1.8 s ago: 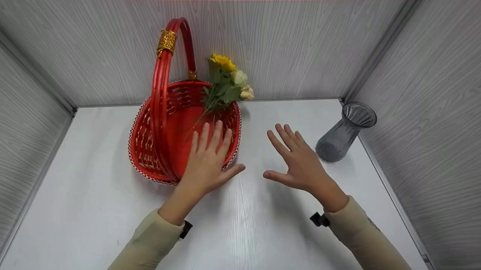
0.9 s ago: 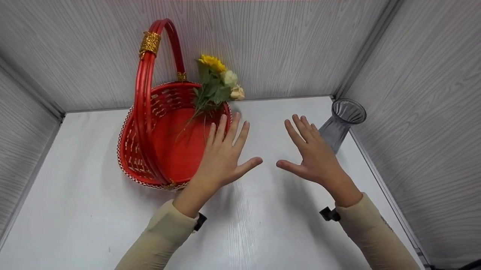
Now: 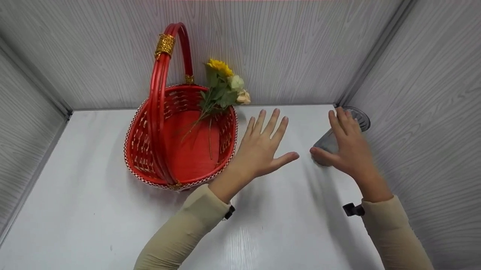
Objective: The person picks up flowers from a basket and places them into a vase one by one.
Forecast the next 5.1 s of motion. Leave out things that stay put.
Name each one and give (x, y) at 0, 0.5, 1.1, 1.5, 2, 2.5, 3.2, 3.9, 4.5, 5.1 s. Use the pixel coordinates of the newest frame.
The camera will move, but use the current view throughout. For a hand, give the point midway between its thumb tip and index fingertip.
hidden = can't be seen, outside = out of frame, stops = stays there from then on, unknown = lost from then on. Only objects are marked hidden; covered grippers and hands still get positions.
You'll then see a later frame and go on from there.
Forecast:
gray glass vase: (331, 140) (331, 140) (331, 140) (331, 140) (331, 140) (338, 133) (326, 135) (311, 135) (301, 135) (293, 135)
right hand: (318, 128) (333, 123) unknown

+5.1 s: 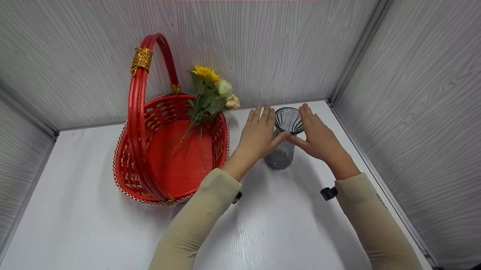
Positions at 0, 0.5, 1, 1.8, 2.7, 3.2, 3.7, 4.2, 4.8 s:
gray glass vase: (283, 140) (276, 141) (269, 140) (258, 141) stops
right hand: (291, 119) (282, 119) (276, 118) (265, 118) unknown

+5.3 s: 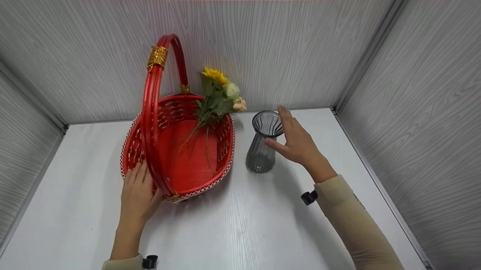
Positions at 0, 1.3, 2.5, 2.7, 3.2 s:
right hand: (269, 119) (207, 125) (195, 129) stops

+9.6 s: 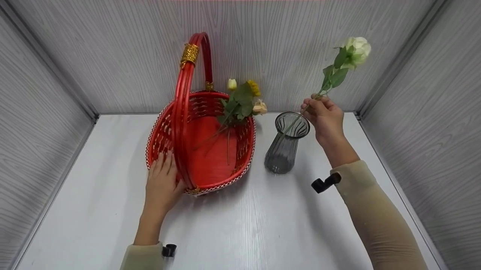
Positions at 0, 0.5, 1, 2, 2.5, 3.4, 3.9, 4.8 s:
large white rose: (325, 89) (334, 87) (330, 82) (302, 87) (295, 88) (283, 99) (282, 108) (282, 121)
right hand: (306, 96) (313, 95) (309, 94) (292, 100) (288, 104) (284, 112) (290, 118) (246, 132)

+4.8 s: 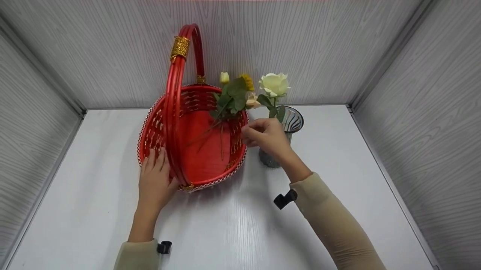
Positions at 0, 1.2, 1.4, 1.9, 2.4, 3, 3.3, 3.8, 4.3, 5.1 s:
right hand: (240, 127) (215, 119) (216, 118) (218, 119) (218, 121) (217, 120) (216, 120) (215, 122) (215, 122) (216, 116)

